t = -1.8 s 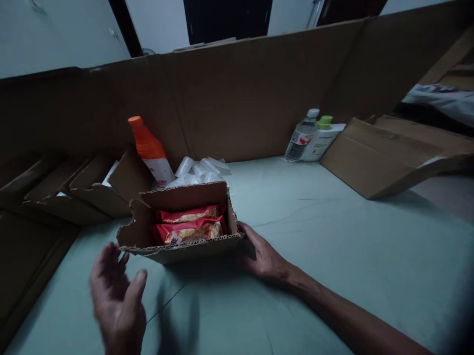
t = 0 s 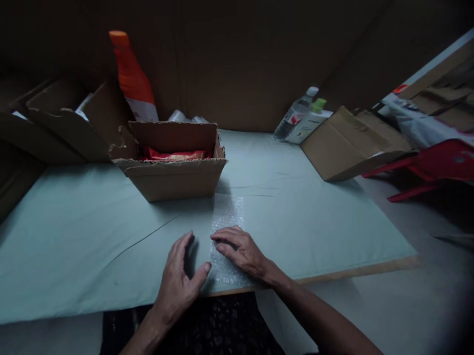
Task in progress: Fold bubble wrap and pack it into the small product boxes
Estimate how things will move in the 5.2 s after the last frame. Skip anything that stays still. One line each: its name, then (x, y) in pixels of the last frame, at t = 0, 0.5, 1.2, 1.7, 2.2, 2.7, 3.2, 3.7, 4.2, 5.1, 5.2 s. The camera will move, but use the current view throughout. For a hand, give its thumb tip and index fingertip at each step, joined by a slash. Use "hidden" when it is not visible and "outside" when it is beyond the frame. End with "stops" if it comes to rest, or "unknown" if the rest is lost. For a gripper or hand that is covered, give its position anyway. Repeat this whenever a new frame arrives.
bubble wrap sheet: (228, 242) (229, 253) (205, 252) (196, 245) (200, 242) (193, 237) (189, 238) (187, 244) (188, 259) (223, 127) (191, 137)
left hand: (202, 260)/(191, 235) (224, 298)/(226, 276) (194, 313)/(210, 285) (198, 289)/(204, 277) (188, 266)/(191, 259) (189, 267)/(188, 246) (185, 258)/(186, 243) (178, 244)/(175, 233) (181, 255)/(165, 230) (151, 189)/(160, 169) (150, 195)/(159, 175)
right hand: (220, 239)/(213, 235) (220, 236)/(213, 224) (246, 283)/(226, 264) (224, 271)/(217, 269) (222, 247)/(216, 236) (214, 258)/(206, 256) (206, 258)/(200, 250) (200, 257)/(194, 249) (199, 263)/(194, 250) (223, 138)/(217, 134) (202, 142)/(196, 142)

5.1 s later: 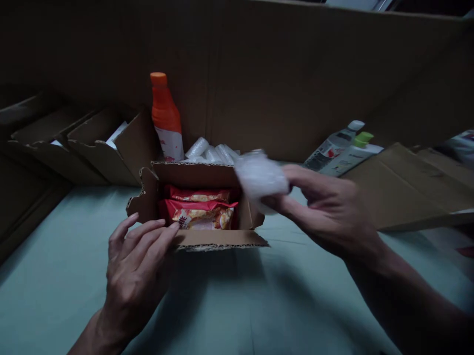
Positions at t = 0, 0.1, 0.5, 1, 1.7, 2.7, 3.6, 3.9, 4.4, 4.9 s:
cardboard box with red snack packets: (199, 209) (199, 209) (199, 209) (199, 209) (237, 225) (469, 294) (421, 256) stops
bubble wrap sheet: (261, 179) (219, 184) (208, 221) (228, 232) (257, 247) hidden hidden hidden hidden hidden
cardboard box with white product carton: (115, 148) (115, 148) (115, 148) (115, 148) (115, 148) (115, 148) (115, 148) (115, 148) (106, 167) (40, 261)
left hand: (165, 241)/(180, 223) (164, 247)/(178, 229) (168, 242)/(178, 230) (145, 241)/(119, 212) (190, 259)/(184, 239) (240, 283)/(233, 264) (210, 293)/(219, 283) (120, 177)/(116, 158) (85, 180)/(78, 156) outside
right hand: (262, 196)/(254, 190) (233, 194)/(225, 193) (225, 216)/(222, 224) (273, 203)/(266, 194) (277, 274)/(279, 259) outside (310, 307)/(304, 289) (222, 287)/(213, 270) (224, 286)/(215, 271) (170, 280)/(166, 241)

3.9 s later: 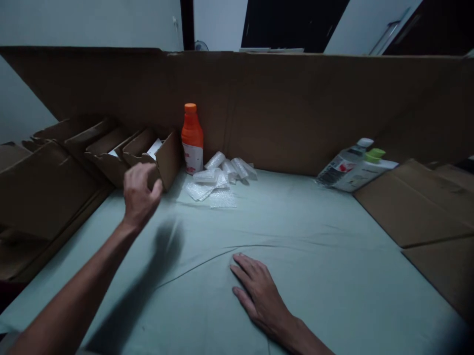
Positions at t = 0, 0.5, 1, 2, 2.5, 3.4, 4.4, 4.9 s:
cardboard box with white product carton: (154, 158) (150, 173) (102, 241) (220, 238) (213, 228) (215, 199) stops
long bubble wrap sheet: hidden hidden hidden (209, 176) (279, 210) (285, 247) (252, 328) (236, 335)
left hand: (160, 180)/(158, 166) (136, 182)/(133, 164) (79, 283)/(45, 260) (178, 268)/(167, 253) (184, 258)/(174, 243) (188, 232)/(179, 220) outside outside
right hand: (238, 285)/(229, 269) (240, 285)/(231, 270) (193, 271)/(190, 237) (222, 177)/(211, 170) (279, 188)/(279, 198) (277, 232)/(274, 220) (250, 344)/(234, 321) (241, 310)/(232, 294)

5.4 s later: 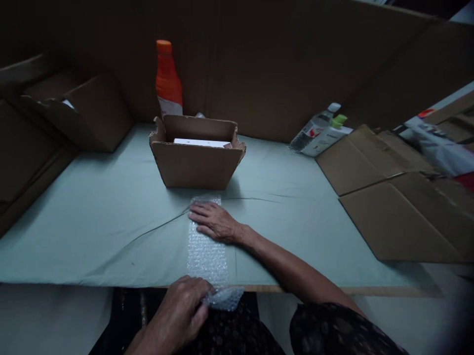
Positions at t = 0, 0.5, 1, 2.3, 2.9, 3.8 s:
long bubble wrap sheet: (209, 253) (210, 246) (211, 238) (201, 234) (202, 241) (197, 254)
left hand: (197, 304)/(213, 301) (201, 289)/(209, 294) (200, 243)/(204, 229) (191, 258)/(197, 239) (191, 257)/(194, 237) (195, 250)/(187, 230)
right hand: (196, 227)/(188, 216) (211, 222)/(206, 213) (234, 256)/(227, 241) (215, 254)/(209, 245) (212, 253)/(207, 242) (205, 247)/(200, 250)

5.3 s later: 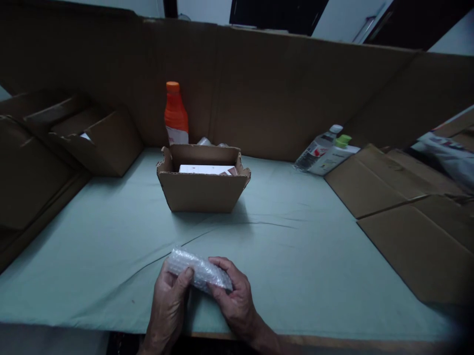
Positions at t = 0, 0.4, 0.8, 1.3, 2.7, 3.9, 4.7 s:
cardboard box with white product carton: (203, 179) (203, 179) (203, 179) (203, 179) (203, 179) (209, 189) (194, 213)
long bubble wrap sheet: (199, 271) (213, 262) (232, 253) (230, 143) (170, 160) stops
left hand: (191, 264)/(186, 260) (204, 259)/(197, 254) (183, 186)/(181, 165) (180, 186)/(181, 173) (171, 193)/(158, 168) (174, 214)/(158, 193) (181, 251)/(161, 230)
right hand: (209, 281)/(207, 263) (222, 258)/(219, 254) (243, 245)/(239, 244) (238, 134)/(236, 133) (190, 150)/(192, 158) (224, 211)/(228, 198) (228, 233)/(232, 205)

